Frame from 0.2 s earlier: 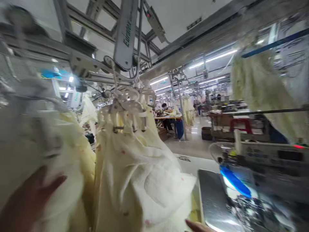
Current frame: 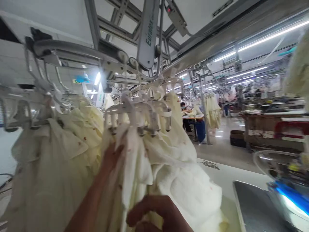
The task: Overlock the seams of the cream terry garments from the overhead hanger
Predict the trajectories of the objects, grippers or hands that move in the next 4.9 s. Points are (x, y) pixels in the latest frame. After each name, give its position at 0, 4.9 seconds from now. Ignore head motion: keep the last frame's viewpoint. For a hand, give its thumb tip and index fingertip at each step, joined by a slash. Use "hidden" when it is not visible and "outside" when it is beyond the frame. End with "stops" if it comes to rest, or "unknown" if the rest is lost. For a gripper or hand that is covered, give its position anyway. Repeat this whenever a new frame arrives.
left hand: (121, 143)/(121, 143) outside

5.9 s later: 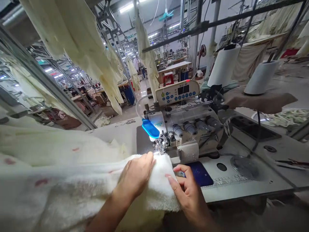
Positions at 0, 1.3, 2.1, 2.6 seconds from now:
cream terry garment: (82, 193) (86, 202) (87, 200) (86, 197)
left hand: (153, 160)/(150, 165) (162, 195)/(169, 186) (175, 215)/(178, 205) (159, 187)/(167, 173)
right hand: (169, 175)/(173, 173) (164, 193)/(161, 193) (187, 209)/(181, 203) (180, 186)/(176, 181)

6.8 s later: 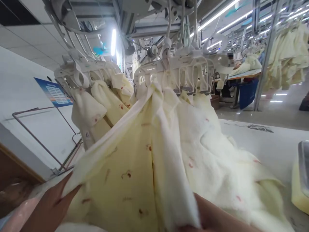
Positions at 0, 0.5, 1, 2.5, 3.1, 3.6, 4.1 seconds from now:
cream terry garment: hidden (94, 153) (188, 169) (240, 159) (237, 160) (237, 165) (245, 164)

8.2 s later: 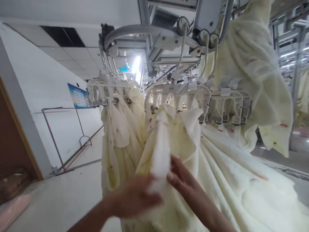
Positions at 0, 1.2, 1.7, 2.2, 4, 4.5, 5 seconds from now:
cream terry garment: (167, 168) hidden (107, 165) (209, 181) (230, 193) (273, 200) outside

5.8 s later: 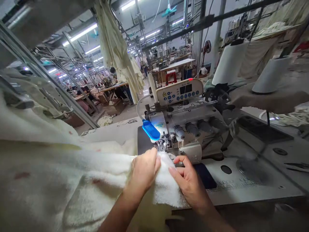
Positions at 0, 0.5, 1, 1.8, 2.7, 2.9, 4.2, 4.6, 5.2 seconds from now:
cream terry garment: (82, 187) (85, 189) (80, 193) (87, 199) (84, 197) (88, 194) hidden hidden hidden
left hand: (156, 154)/(154, 159) (155, 160)/(155, 161) (169, 194)/(171, 176) (173, 210)/(179, 206) (164, 195)/(172, 180) (154, 181)/(164, 167) unknown
right hand: (169, 165)/(173, 164) (168, 173)/(163, 164) (173, 185)/(172, 168) (180, 214)/(185, 219) (192, 199)/(182, 199) (181, 180)/(174, 180) unknown

